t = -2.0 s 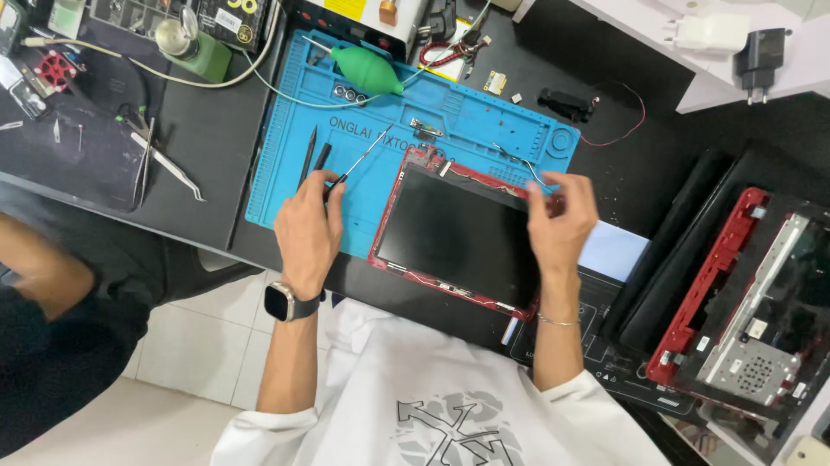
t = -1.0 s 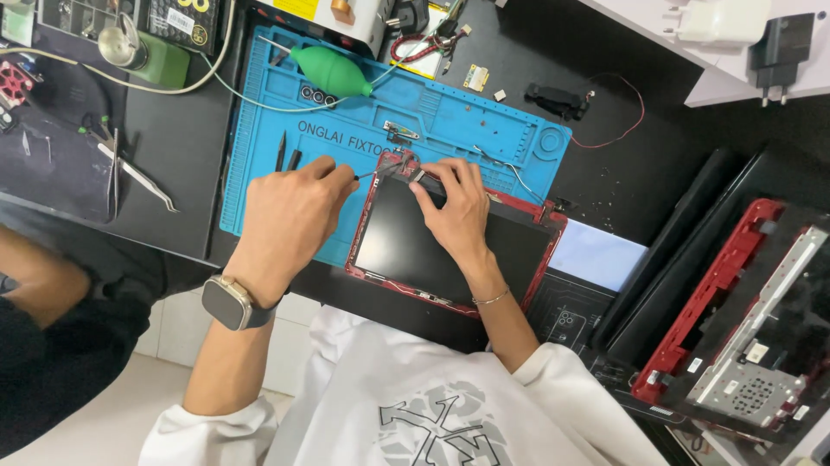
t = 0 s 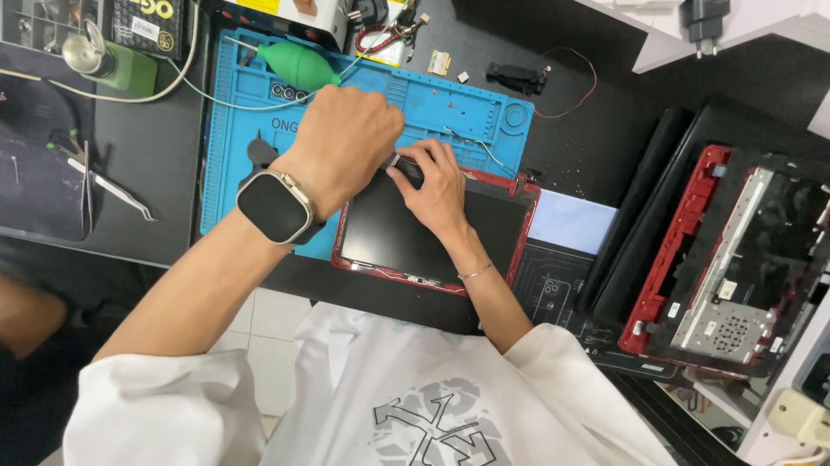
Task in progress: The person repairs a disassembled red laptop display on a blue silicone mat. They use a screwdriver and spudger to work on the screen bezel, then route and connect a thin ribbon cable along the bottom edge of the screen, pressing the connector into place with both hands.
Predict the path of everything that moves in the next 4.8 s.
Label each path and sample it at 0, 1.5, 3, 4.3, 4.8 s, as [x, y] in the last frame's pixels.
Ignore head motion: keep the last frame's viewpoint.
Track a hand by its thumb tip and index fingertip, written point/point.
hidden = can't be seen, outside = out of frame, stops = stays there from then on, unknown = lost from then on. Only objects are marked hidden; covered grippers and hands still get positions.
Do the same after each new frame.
black-handled precision screwdriver: hidden [304, 191] [320, 133] [304, 154] [351, 139]
left hand: [371, 140]/[367, 141] [358, 129]/[358, 127] [324, 179]/[313, 179] [299, 153]/[289, 154] [346, 128]/[340, 129]
right hand: [391, 173]/[401, 154] [392, 171]/[401, 155] [391, 184]/[394, 173] [559, 184]/[575, 166] [433, 189]/[440, 176]

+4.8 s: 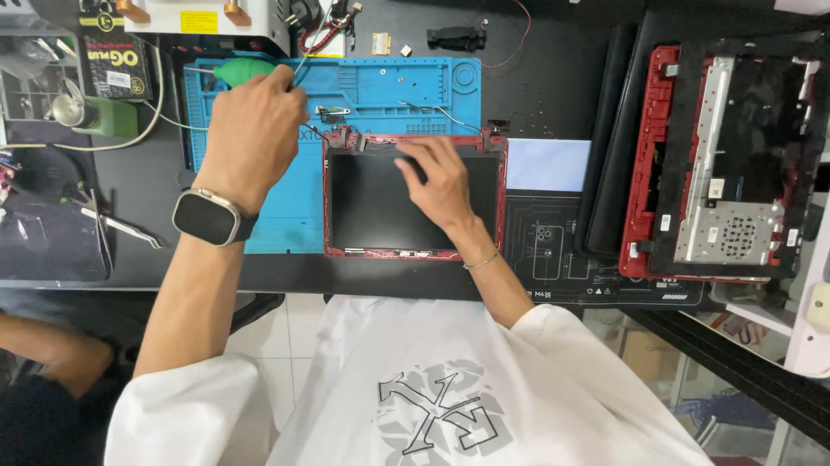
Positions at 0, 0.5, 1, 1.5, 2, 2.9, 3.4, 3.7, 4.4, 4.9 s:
black-handled precision screwdriver: [305, 124] [305, 124] [309, 125] [312, 128] [308, 134] [267, 125] [340, 149] [304, 139] [272, 158] [290, 150]
left hand: [297, 114]/[291, 117] [301, 120]/[282, 115] [312, 121]/[280, 121] [311, 124]/[287, 118] [283, 129]/[293, 113] [251, 124]/[237, 125] [332, 154]/[323, 146] [289, 142]/[279, 140] [263, 162]/[257, 161] [291, 153]/[272, 147]
right hand: [401, 159]/[403, 143] [342, 157]/[341, 121] [342, 135]/[345, 113] [340, 120]/[346, 116] [342, 128]/[339, 116] [345, 134]/[336, 115] [422, 165]/[421, 156] [511, 125]/[516, 112] [518, 119]/[523, 105] [521, 119]/[539, 92]

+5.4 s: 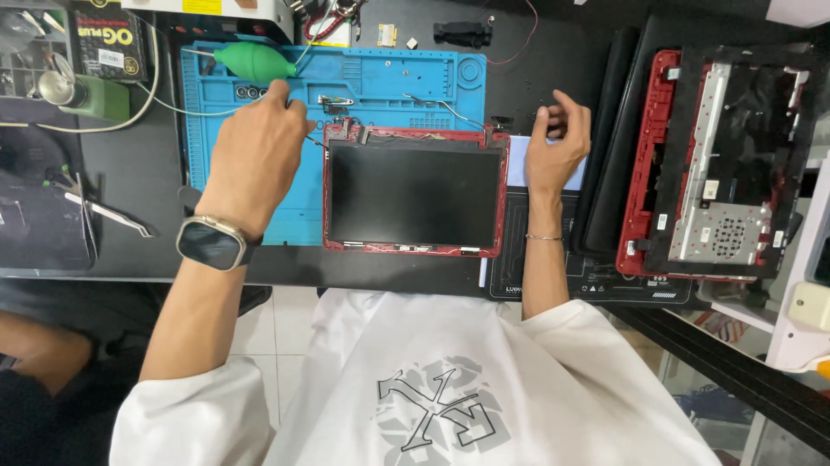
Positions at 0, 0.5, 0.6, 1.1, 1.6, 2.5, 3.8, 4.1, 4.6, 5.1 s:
black-handled precision screwdriver: [306, 136] [305, 140] [310, 139] [296, 136] [283, 140] [272, 151] [273, 151] [275, 150] [262, 171] [302, 200]
metal laptop hinge bracket: [342, 126] [342, 126] [342, 126] [342, 126] [342, 126] [341, 121] [337, 123] [337, 123] [348, 131] [413, 168]
left hand: [309, 128]/[288, 125] [311, 134]/[283, 130] [311, 136]/[292, 115] [275, 143]/[282, 125] [284, 139]/[263, 138] [262, 151]/[247, 158] [270, 158]/[248, 163] [280, 154]/[258, 155] [251, 171]/[236, 181] [282, 204]/[278, 203]
right hand: [544, 111]/[554, 93] [533, 110]/[541, 95] [486, 103]/[490, 89] [350, 119]/[343, 100] [348, 115]/[348, 106] [345, 112]/[346, 104] [338, 126]/[339, 108] [337, 126]/[339, 110] [352, 132]/[355, 115] [415, 172]/[417, 151]

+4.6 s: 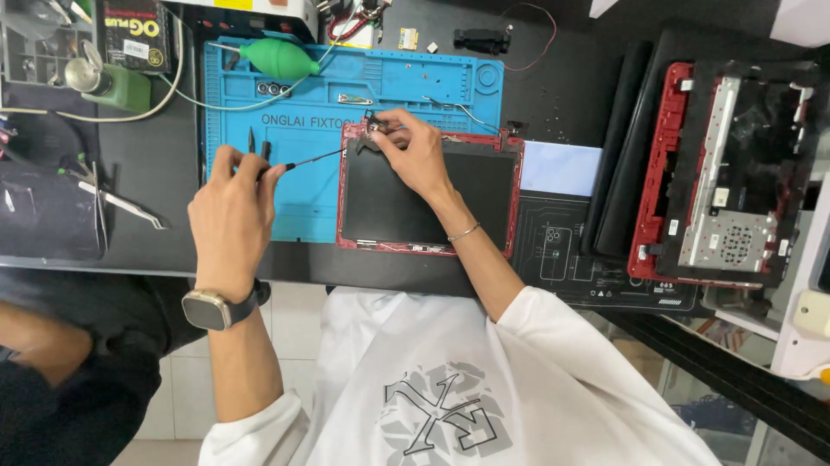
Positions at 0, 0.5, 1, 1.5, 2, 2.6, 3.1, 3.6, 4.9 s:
black-handled precision screwdriver: [290, 167] [326, 198] [356, 208] [365, 204] [399, 192] [384, 187] [463, 167] [500, 130] [520, 123]
metal laptop hinge bracket: [368, 133] [430, 173] stops
left hand: [281, 167]/[264, 175] [307, 200]/[303, 199] [340, 208]/[336, 208] [346, 204]/[341, 203] [380, 190]/[376, 189] [369, 186]/[364, 188] [447, 173]/[441, 171] [487, 134]/[475, 135] [511, 127]/[505, 124]
right hand: [375, 134]/[378, 118] [433, 176]/[437, 156] [435, 181]/[439, 161] [429, 199]/[430, 179] [469, 190]/[467, 179] [550, 138]/[555, 120] [526, 164]/[539, 143] stops

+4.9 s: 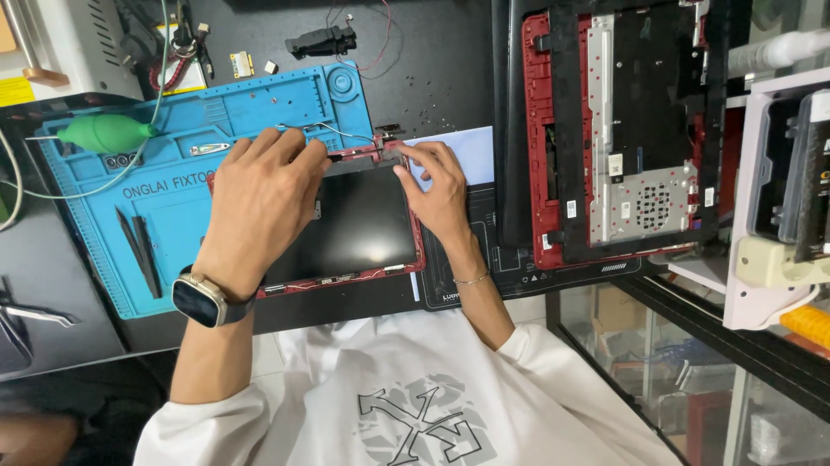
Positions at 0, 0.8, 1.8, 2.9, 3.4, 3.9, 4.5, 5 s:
left hand: [324, 167]/[314, 166] [325, 167]/[326, 159] [375, 150]/[381, 135] [370, 150]/[377, 138] [374, 145]/[378, 131] [353, 135]/[356, 125] [360, 149]/[362, 132] [355, 158]/[352, 138]

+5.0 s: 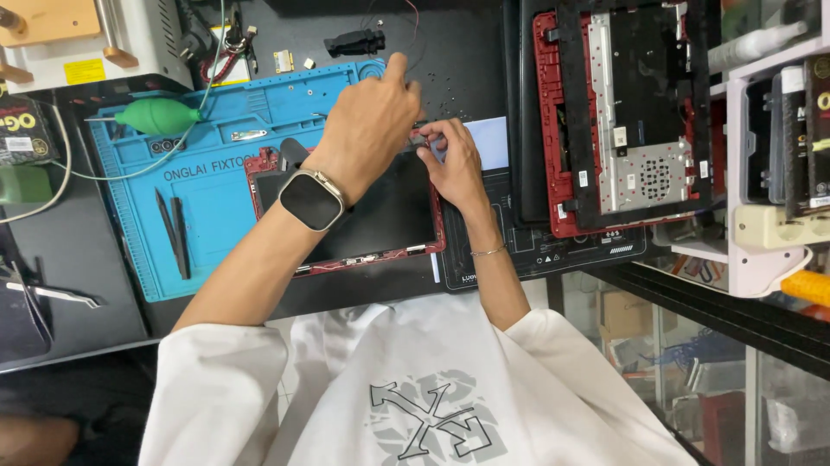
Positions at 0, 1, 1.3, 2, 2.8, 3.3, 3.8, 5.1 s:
black-handled precision screwdriver: hidden hidden hidden [388, 110] [405, 101] hidden hidden hidden
left hand: [397, 122]/[396, 102] [389, 130]/[394, 99] [370, 110]/[375, 96] [387, 111]/[374, 102] [378, 105]/[386, 95] [414, 106]/[414, 102] [410, 99]/[409, 91] [416, 106]/[413, 105]
right hand: [422, 152]/[425, 133] [424, 151]/[426, 133] [422, 151]/[425, 131] [454, 117]/[456, 110] [455, 109]/[452, 96] [437, 130]/[439, 112] [425, 151]/[430, 136] [424, 152]/[433, 140]

